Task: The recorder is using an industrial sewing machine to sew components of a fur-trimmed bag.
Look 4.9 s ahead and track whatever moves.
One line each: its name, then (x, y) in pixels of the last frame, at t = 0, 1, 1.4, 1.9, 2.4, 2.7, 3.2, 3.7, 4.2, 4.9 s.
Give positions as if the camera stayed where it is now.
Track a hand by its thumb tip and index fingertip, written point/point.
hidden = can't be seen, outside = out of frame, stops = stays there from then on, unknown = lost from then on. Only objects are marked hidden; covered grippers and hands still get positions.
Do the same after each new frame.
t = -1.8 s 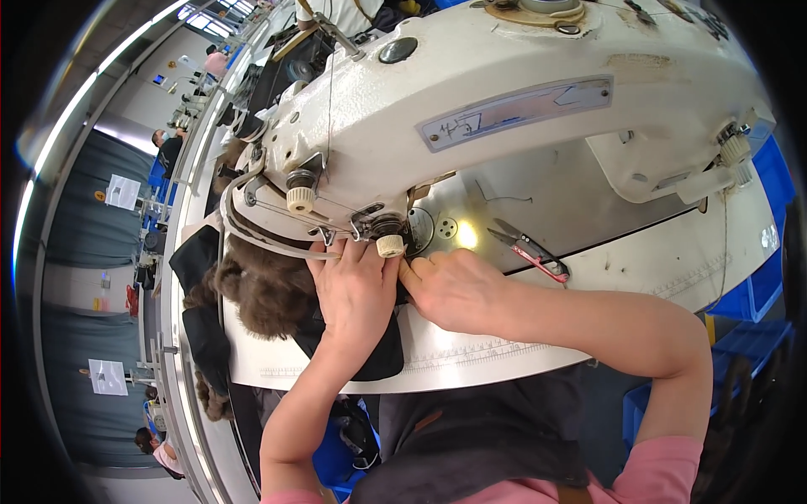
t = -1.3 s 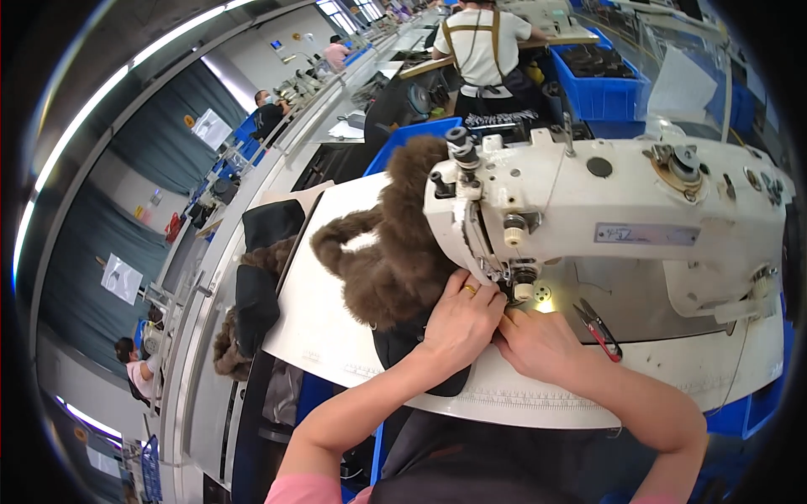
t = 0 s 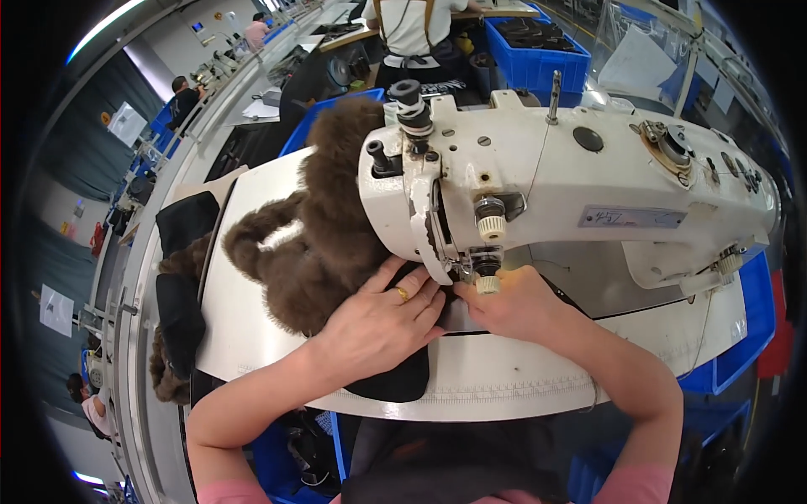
black bag with brown fur trim and handles: (338, 262) (320, 300) (320, 301) (322, 299) (344, 284) (350, 274) (369, 272) (376, 271) (369, 271) (369, 259)
left hand: (434, 328)/(439, 296) (446, 324)/(449, 295) (447, 323)/(451, 294) (453, 324)/(452, 297) (456, 322)/(455, 303) (460, 315)/(453, 301) (468, 323)/(470, 306) (409, 384)/(408, 374) (408, 381)/(408, 372) (410, 325)/(432, 304)
right hand: (474, 305)/(481, 302) (486, 314)/(472, 293) (487, 311)/(474, 290) (491, 316)/(477, 295) (490, 311)/(494, 308) (490, 304)/(495, 303) (477, 296)/(471, 279) (455, 324)/(456, 317) (450, 323)/(440, 300) (449, 329)/(441, 302)

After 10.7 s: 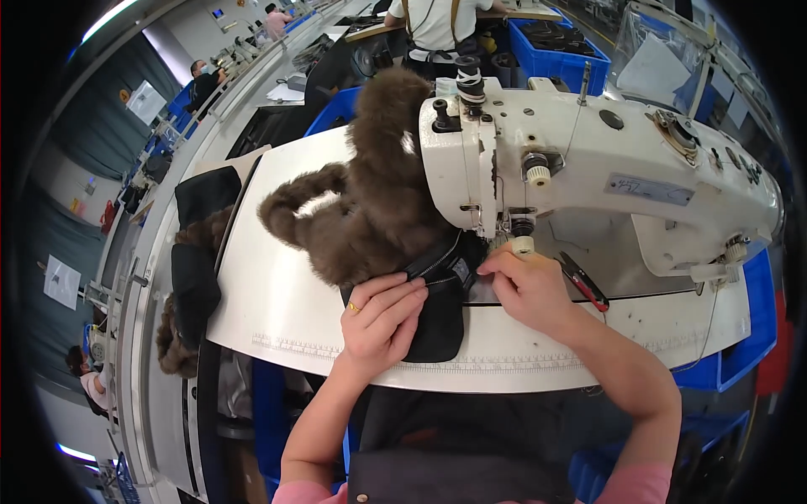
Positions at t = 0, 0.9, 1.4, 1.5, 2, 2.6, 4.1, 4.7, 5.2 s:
black bag with brown fur trim and handles: (388, 237) (384, 218) (390, 214) (390, 216) (379, 229) (405, 206) (395, 228) (383, 219) (374, 221)
left hand: (415, 300)/(424, 289) (402, 241)/(402, 227) (405, 239)/(405, 229) (404, 240)/(404, 230) (385, 350)/(383, 343) (430, 267)/(426, 258) (404, 287)/(400, 244) (323, 307)/(308, 294) (448, 294)/(469, 265)
right hand: (498, 272)/(488, 272) (474, 292)/(462, 286) (452, 277)/(467, 268) (456, 278)/(467, 279) (427, 289)/(436, 271) (456, 299)/(464, 283) (498, 329)/(485, 303) (482, 280)/(477, 261) (477, 320)/(471, 313)

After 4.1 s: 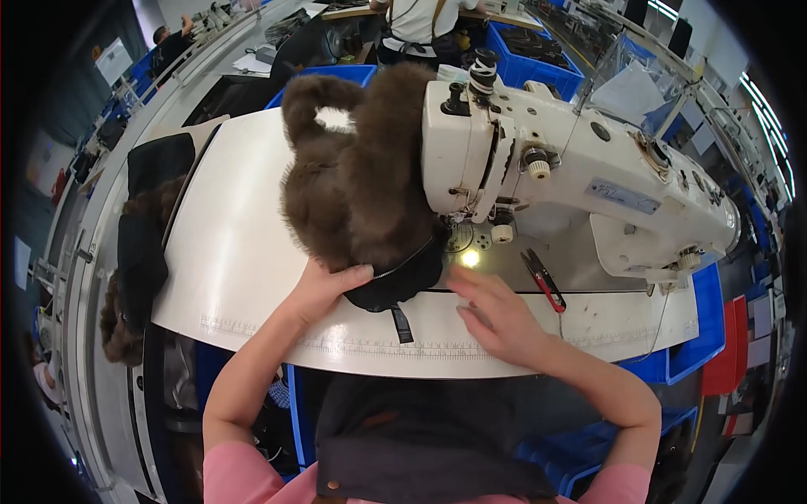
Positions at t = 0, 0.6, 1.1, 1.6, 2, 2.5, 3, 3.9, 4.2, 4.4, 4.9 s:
black bag with brown fur trim and handles: (363, 208) (351, 198) (345, 199) (346, 194) (338, 193) (338, 193) (333, 189) (350, 185) (346, 186) (353, 189) (356, 191)
left hand: (370, 269)/(364, 226) (283, 287)/(268, 272) (415, 279)/(438, 252) (387, 288)/(403, 278) (389, 292)/(397, 286) (403, 312)/(407, 282) (395, 277)/(415, 257) (384, 290)/(399, 276) (383, 290)/(400, 279) (382, 297)/(403, 289) (383, 307)/(398, 294)
right hand: (461, 317)/(451, 291) (446, 268)/(442, 248) (441, 307)/(434, 300) (439, 271)/(427, 244) (431, 278)/(432, 267) (428, 287)/(420, 273) (448, 293)/(441, 274) (432, 261)/(428, 237) (436, 250)/(438, 242) (441, 274)/(440, 266) (430, 259)/(427, 247)

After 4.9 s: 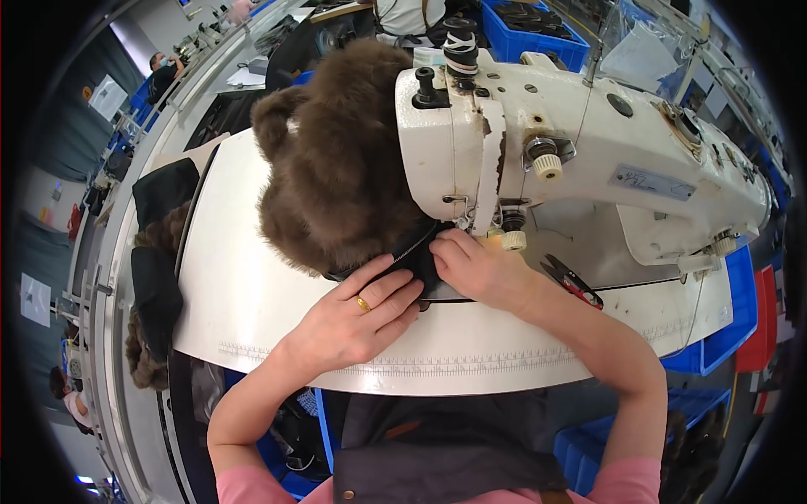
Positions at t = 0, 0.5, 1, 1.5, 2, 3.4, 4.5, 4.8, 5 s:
black bag with brown fur trim and handles: (356, 199) (351, 201) (339, 207) (329, 195) (320, 199) (313, 204) (312, 212) (309, 208) (333, 187)
left hand: (396, 320)/(410, 306) (415, 319)/(438, 300) (394, 301)/(423, 265) (423, 279)/(424, 240) (413, 255)/(424, 242) (425, 269)/(425, 257) (424, 277)/(417, 253) (426, 271)/(420, 251) (428, 265)/(416, 258)
right hand: (445, 261)/(440, 249) (441, 269)/(429, 253) (473, 273)/(467, 267) (484, 265)/(482, 256) (476, 268)/(469, 253) (468, 278)/(460, 267) (469, 280)/(469, 276) (468, 280)/(455, 268) (485, 301)/(474, 286)

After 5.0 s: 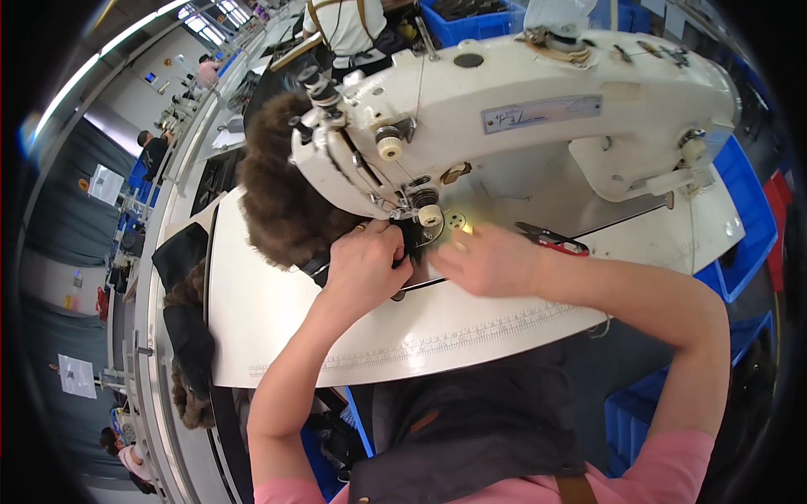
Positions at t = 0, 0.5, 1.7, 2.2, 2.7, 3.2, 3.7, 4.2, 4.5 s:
black bag with brown fur trim and handles: (309, 217) (342, 186) (323, 193) (323, 194) (305, 224) (292, 233) (293, 233) (290, 232) (288, 238)
left hand: (407, 261)/(392, 257) (433, 246)/(420, 243) (407, 239)/(402, 236) (409, 253)/(404, 232) (396, 263)/(402, 250) (388, 253)/(391, 245) (402, 268)/(392, 264) (395, 252)/(385, 253) (394, 255)/(383, 240)
right hand: (465, 280)/(449, 269) (574, 432)/(570, 428) (546, 431)/(535, 419) (604, 405)/(594, 406) (424, 263)/(432, 280) (420, 255)/(420, 277) (422, 271)/(421, 288) (430, 284)/(423, 273) (430, 288)/(414, 274)

